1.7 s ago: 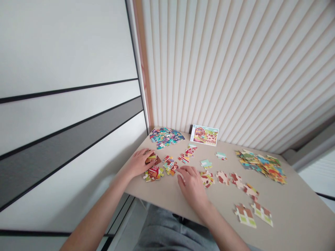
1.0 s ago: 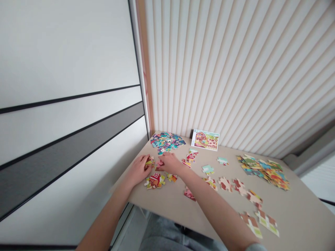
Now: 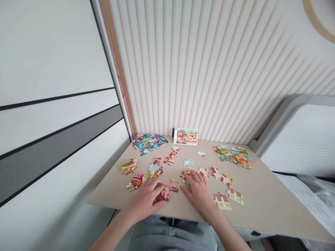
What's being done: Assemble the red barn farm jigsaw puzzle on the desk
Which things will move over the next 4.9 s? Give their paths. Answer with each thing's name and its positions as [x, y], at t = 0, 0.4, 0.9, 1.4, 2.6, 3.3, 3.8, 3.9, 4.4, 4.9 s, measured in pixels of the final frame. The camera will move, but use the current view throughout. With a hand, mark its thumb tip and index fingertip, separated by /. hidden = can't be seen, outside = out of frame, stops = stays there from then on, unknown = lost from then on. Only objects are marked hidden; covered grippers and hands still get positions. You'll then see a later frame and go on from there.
brown corner puzzle piece with pig: [163, 195] [163, 195] [163, 195] [163, 195] [163, 195] [172, 197] stops
pink pig puzzle piece: [174, 185] [174, 185] [174, 185] [174, 185] [174, 185] [174, 185] [174, 185] [174, 185] [181, 179] [180, 179]
red and white striped puzzle piece: [169, 161] [171, 163] hidden hidden [155, 158] stops
left hand: [164, 203]/[168, 189] [172, 171]/[173, 160] [172, 163]/[174, 161] [170, 164]/[176, 161] [162, 182]/[166, 181] [169, 201]/[176, 197] [170, 202]/[178, 195] [168, 197]/[177, 192] [176, 186]/[183, 183] [169, 176]/[174, 176]
right hand: [184, 186]/[184, 175] [187, 183]/[185, 172] [187, 182]/[186, 169] [186, 184]/[185, 172] [186, 181]/[186, 171] [187, 180]/[187, 168] [187, 181]/[184, 169] [186, 182]/[184, 169] [203, 181]/[200, 169] [200, 180]/[196, 167]

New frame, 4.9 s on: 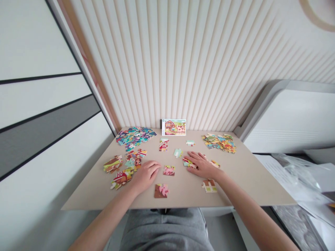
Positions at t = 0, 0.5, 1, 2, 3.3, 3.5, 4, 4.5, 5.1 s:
brown corner puzzle piece with pig: [161, 191] [161, 191] [161, 191] [161, 191] [161, 191] [161, 191] [163, 177] stops
pink pig puzzle piece: [169, 170] [169, 170] [178, 169] hidden hidden [227, 176] stops
white fence corner puzzle piece: [210, 186] [210, 186] [210, 186] [210, 186] [210, 186] [210, 186] [207, 186] [194, 177] [197, 179]
red barn window puzzle piece: [163, 147] [163, 147] [163, 147] [194, 155] [215, 162] stops
bunch of cow-patterned puzzle pieces: [202, 162] [212, 165] [225, 169] [247, 173] stops
left hand: [157, 169]/[163, 168] [159, 174]/[169, 170] [167, 175]/[180, 171] [168, 180]/[174, 173] [167, 148]/[169, 142] [167, 150]/[169, 145] [163, 179]/[166, 176] [160, 179]/[166, 171] [166, 151]/[169, 147]
right hand: [189, 169]/[184, 157] [205, 170]/[200, 159] [224, 174]/[217, 162] [198, 169]/[192, 157] [190, 152]/[190, 145] [188, 150]/[189, 144] [203, 178]/[199, 173] [194, 178]/[189, 172] [188, 149]/[186, 146]

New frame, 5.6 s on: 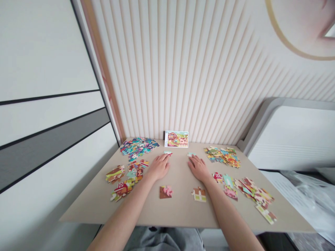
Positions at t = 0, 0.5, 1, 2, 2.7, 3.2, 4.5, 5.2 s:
red barn window puzzle piece: [217, 178] [217, 178] [217, 178] [217, 178] [217, 178] [217, 178] [219, 178] [194, 165]
left hand: [169, 163]/[171, 157] [165, 184]/[170, 179] [161, 195]/[166, 185] [159, 189]/[164, 180] [166, 163]/[169, 157] [166, 168]/[169, 162] [159, 197]/[162, 185] [158, 167]/[161, 168]
right hand: [190, 163]/[189, 158] [198, 181]/[194, 177] [204, 199]/[199, 191] [210, 190]/[203, 183] [197, 164]/[194, 157] [200, 166]/[194, 158] [220, 183]/[218, 173] [194, 171]/[192, 160]

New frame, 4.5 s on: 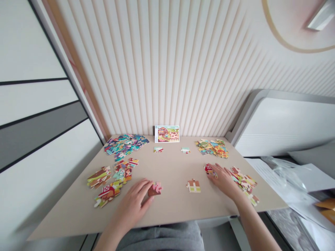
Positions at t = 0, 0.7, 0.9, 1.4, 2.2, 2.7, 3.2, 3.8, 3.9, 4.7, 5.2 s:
red barn window puzzle piece: [209, 169] [186, 159] [163, 153] [156, 154] stops
left hand: [151, 196]/[154, 183] [148, 165]/[151, 166] [149, 153]/[153, 153] [150, 157]/[156, 153] [151, 157]/[157, 152] [150, 158]/[158, 153] [150, 158]/[158, 152] [151, 157]/[158, 152] [151, 157]/[158, 152] [150, 158]/[158, 151] [158, 157]/[164, 155]
right hand: [210, 174]/[208, 165] [186, 165]/[184, 154] [163, 159]/[162, 150] [157, 159]/[156, 156] [157, 157]/[157, 156] [158, 157]/[157, 156] [158, 157]/[158, 155] [158, 158]/[156, 154] [158, 157]/[156, 152] [181, 155]/[178, 155] [186, 156]/[183, 155]

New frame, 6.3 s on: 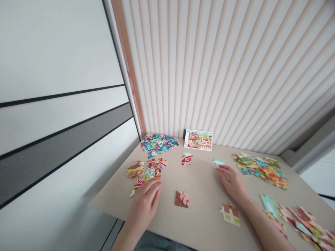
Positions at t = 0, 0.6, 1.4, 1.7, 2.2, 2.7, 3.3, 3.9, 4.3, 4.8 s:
red barn and greenery puzzle piece: [141, 183] [144, 180] [204, 170] [206, 173] [207, 172] [205, 172] [205, 169] [205, 171] [206, 172] [200, 176]
left hand: [157, 191]/[162, 183] [148, 183]/[146, 169] [208, 179]/[205, 162] [204, 181]/[205, 168] [202, 175]/[203, 171] [201, 176]/[203, 169] [198, 170]/[202, 163] [200, 172]/[203, 165] [183, 156]/[187, 153] [191, 168]/[194, 169]
right hand: [220, 173]/[216, 169] [220, 173]/[215, 170] [210, 171]/[207, 178] [213, 170]/[209, 173] [215, 171]/[211, 170] [214, 173]/[211, 177] [212, 173]/[209, 173] [214, 173]/[211, 170] [215, 174]/[212, 173] [209, 177]/[205, 175]

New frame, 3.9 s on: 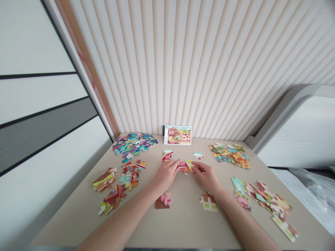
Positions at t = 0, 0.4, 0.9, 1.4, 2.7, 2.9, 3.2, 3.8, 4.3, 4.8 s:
red barn and greenery puzzle piece: [185, 166] [186, 167] [181, 172] [182, 173] stops
left hand: [180, 168]/[183, 161] [162, 155]/[166, 150] [171, 165]/[174, 166] [177, 172]/[177, 173] [160, 157]/[161, 157] [135, 160]/[134, 159] [128, 171]/[130, 166] [147, 202]/[156, 192] [153, 216]/[165, 204] [136, 209]/[143, 196]
right hand: [193, 167]/[191, 164] [195, 167]/[192, 167] [189, 171]/[186, 170] [191, 172]/[188, 171] [195, 168]/[191, 167] [194, 169]/[190, 168] [194, 169]/[189, 169] [189, 176]/[185, 172] [192, 173]/[188, 172] [192, 171]/[189, 169]

